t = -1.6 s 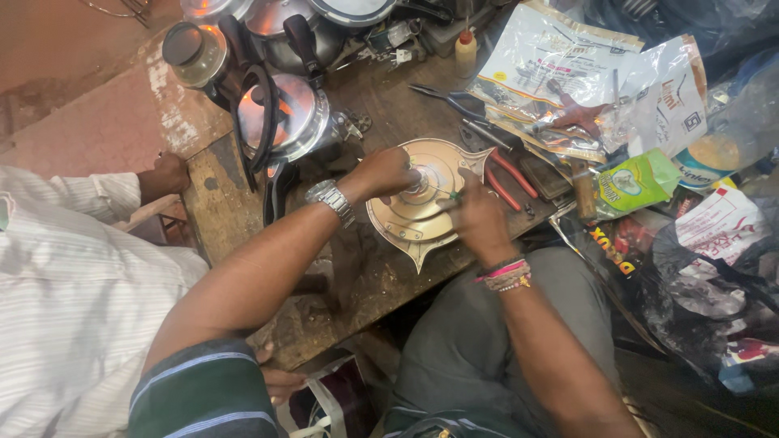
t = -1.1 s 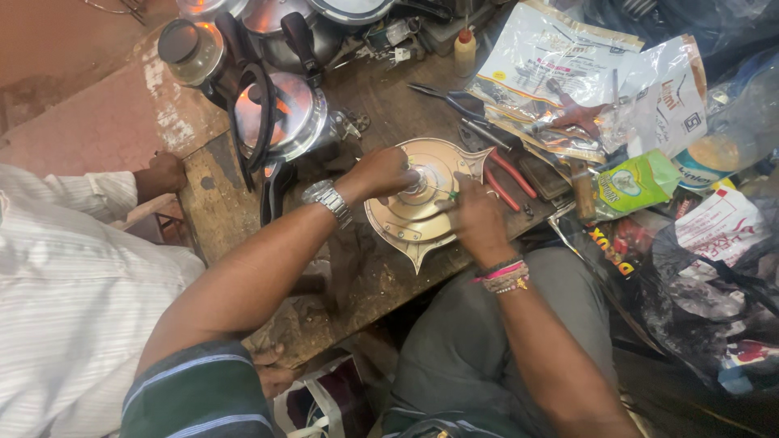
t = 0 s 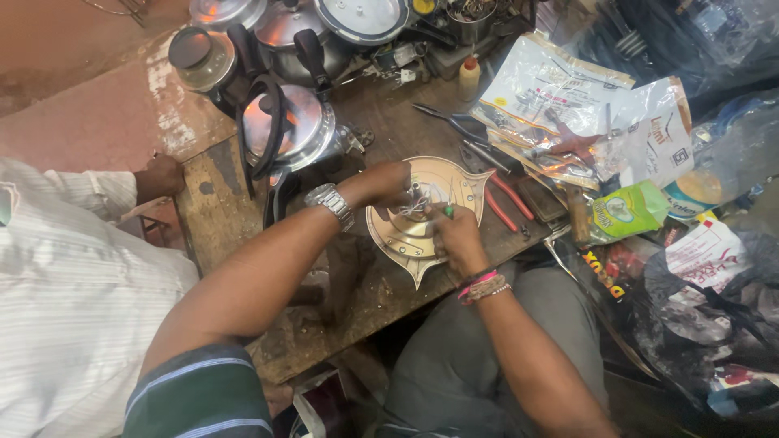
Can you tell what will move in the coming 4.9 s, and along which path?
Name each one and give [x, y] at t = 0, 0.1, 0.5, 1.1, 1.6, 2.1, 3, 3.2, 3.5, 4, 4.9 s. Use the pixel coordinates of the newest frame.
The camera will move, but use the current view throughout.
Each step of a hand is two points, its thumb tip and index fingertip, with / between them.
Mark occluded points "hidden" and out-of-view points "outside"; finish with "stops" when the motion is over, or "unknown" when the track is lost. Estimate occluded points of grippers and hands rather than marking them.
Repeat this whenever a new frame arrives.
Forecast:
small green-handled screwdriver: [448, 212] [448, 212] [444, 227] [456, 215] [450, 219] [444, 218] [442, 218] [445, 214] [450, 214] [467, 209] [454, 210]
left hand: [409, 200]/[402, 191] [416, 195]/[400, 190] [413, 193]/[414, 192] [421, 201]/[416, 187] [418, 210]/[416, 205] [407, 202]/[403, 197] [413, 192]/[407, 193] [418, 203]/[413, 198] [423, 203]/[421, 198] [418, 213]/[405, 223] [420, 212]/[403, 221]
right hand: [429, 210]/[425, 211] [429, 212]/[427, 213] [428, 216]/[430, 210] [436, 206]/[434, 207] [431, 211]/[430, 210] [428, 210]/[428, 207] [424, 210]/[421, 210] [424, 209]/[421, 208] [429, 207]/[427, 207] [445, 201]/[441, 216] [434, 214]/[433, 217]

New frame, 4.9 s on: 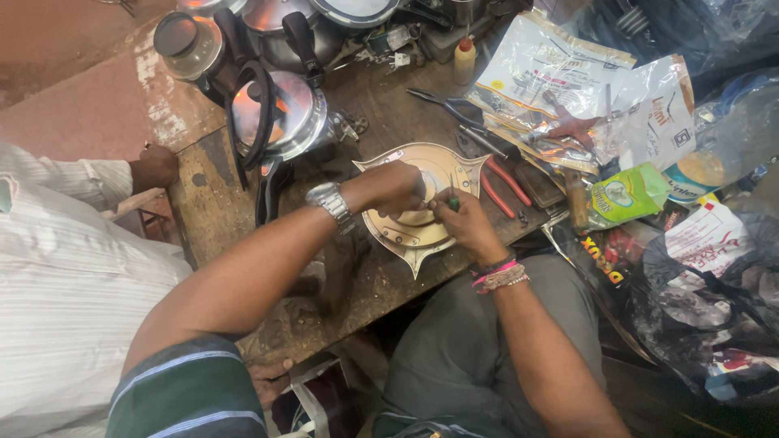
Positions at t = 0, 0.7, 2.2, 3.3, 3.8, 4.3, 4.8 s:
left hand: [418, 203]/[401, 213] [417, 203]/[403, 210] [409, 196]/[403, 200] [416, 191]/[406, 196] [420, 193]/[410, 200] [427, 198]/[414, 209] [424, 199]/[416, 206]

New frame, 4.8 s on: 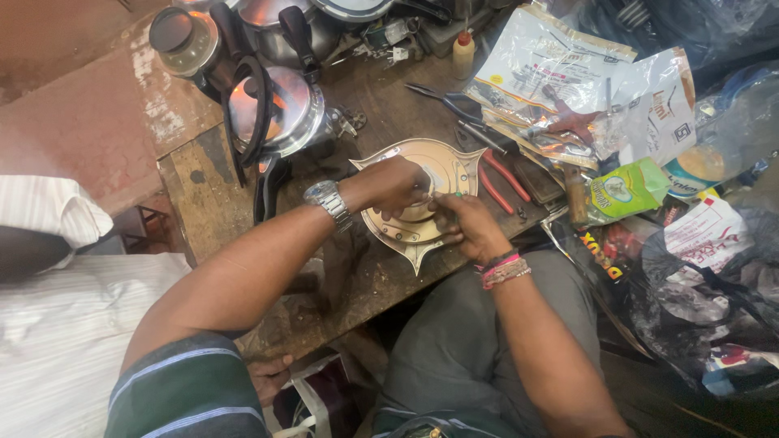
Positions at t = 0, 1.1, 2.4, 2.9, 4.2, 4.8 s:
small green-handled screwdriver: [459, 195] [451, 200] [441, 199] [444, 199] [461, 195] [464, 196]
left hand: [424, 196]/[416, 203] [421, 191]/[411, 201] [396, 203]/[401, 200] [411, 199]/[410, 185] [424, 181]/[419, 187] [427, 189]/[415, 199]
right hand: [440, 198]/[436, 209] [427, 202]/[430, 192] [417, 197]/[415, 197] [421, 202]/[418, 197] [436, 195]/[436, 194] [440, 194]/[439, 197]

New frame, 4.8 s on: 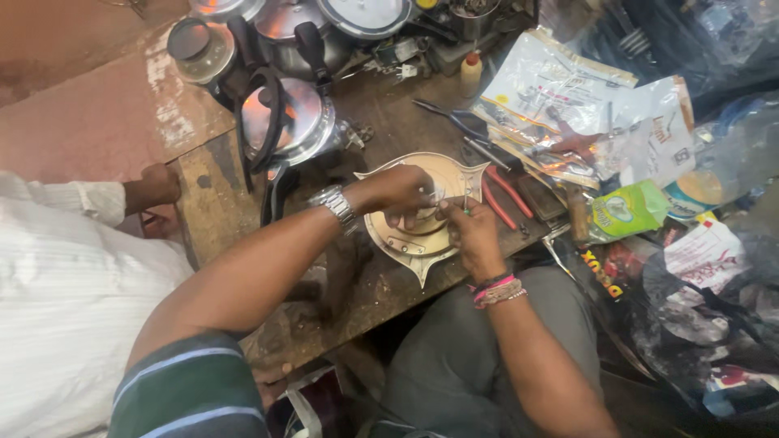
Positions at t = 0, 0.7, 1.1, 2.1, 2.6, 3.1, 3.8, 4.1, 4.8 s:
right hand: [443, 205]/[442, 209] [439, 222]/[446, 213] [449, 201]/[440, 213] [439, 211]/[433, 217] [441, 209]/[440, 203] [437, 215]/[435, 215] [440, 200]/[436, 212] [443, 207]/[436, 219] [445, 205]/[444, 199]

